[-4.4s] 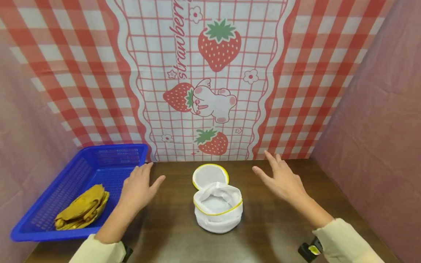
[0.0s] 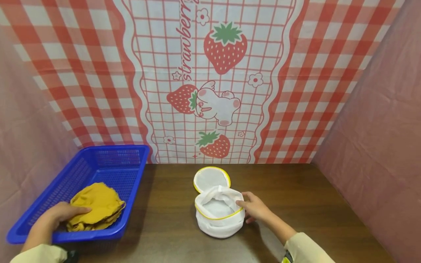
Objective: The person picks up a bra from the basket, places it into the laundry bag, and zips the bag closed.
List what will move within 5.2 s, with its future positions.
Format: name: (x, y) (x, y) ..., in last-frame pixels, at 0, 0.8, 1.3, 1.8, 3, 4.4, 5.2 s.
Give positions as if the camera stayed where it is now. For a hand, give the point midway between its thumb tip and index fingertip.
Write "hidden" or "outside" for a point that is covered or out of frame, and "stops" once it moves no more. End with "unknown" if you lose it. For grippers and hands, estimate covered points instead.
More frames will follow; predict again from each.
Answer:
mustard yellow folded bra: (97, 207) (101, 195) (103, 188) (110, 175) (157, 172) (212, 189) (218, 198)
white mesh laundry bag with yellow zipper: (220, 210) (220, 210) (219, 211) (218, 210) (217, 210) (217, 217) (217, 219)

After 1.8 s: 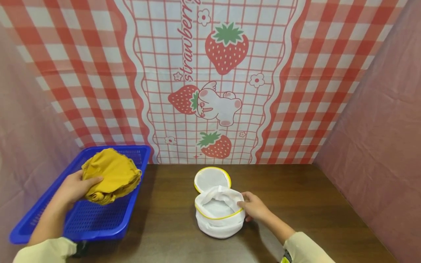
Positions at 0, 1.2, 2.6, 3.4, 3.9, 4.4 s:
mustard yellow folded bra: (111, 175) (158, 173) (213, 189) (220, 199) (221, 201) (223, 201)
white mesh laundry bag with yellow zipper: (220, 210) (219, 210) (218, 218) stops
left hand: (104, 175) (152, 169) (209, 180) (218, 187) (218, 191) (219, 193)

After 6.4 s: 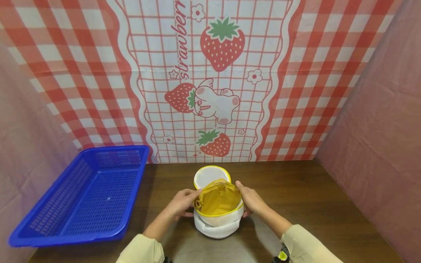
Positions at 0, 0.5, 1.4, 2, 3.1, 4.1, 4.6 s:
left hand: (204, 192) (209, 194) (218, 198) (217, 199) (219, 201) (204, 200) (203, 195)
right hand: (238, 187) (238, 187) (237, 191) (237, 196) (235, 202) stops

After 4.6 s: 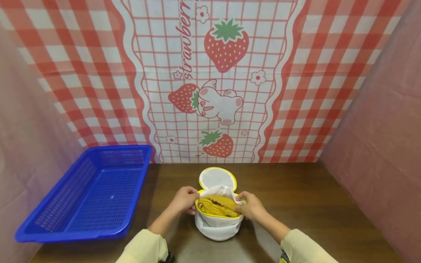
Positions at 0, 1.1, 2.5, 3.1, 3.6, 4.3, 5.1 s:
left hand: (205, 195) (220, 200) (216, 205) (224, 205) (224, 204) (212, 194) (209, 191)
right hand: (239, 205) (235, 204) (233, 207) (237, 203) (238, 194) (230, 198) (232, 204)

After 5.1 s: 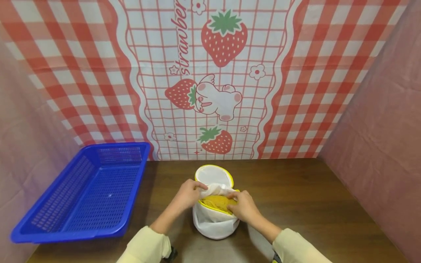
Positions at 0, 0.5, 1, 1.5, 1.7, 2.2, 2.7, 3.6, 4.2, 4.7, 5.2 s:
white mesh laundry bag with yellow zipper: (216, 216) (217, 217) (217, 218) (218, 215) (219, 214) (218, 210) stops
left hand: (207, 189) (218, 197) (218, 199) (219, 202) (218, 202) (217, 190) (215, 192) (201, 176) (202, 180) (204, 182) (205, 183)
right hand: (231, 202) (230, 196) (232, 203) (235, 199) (236, 194) (237, 189) (241, 189) (246, 180) (243, 182) stops

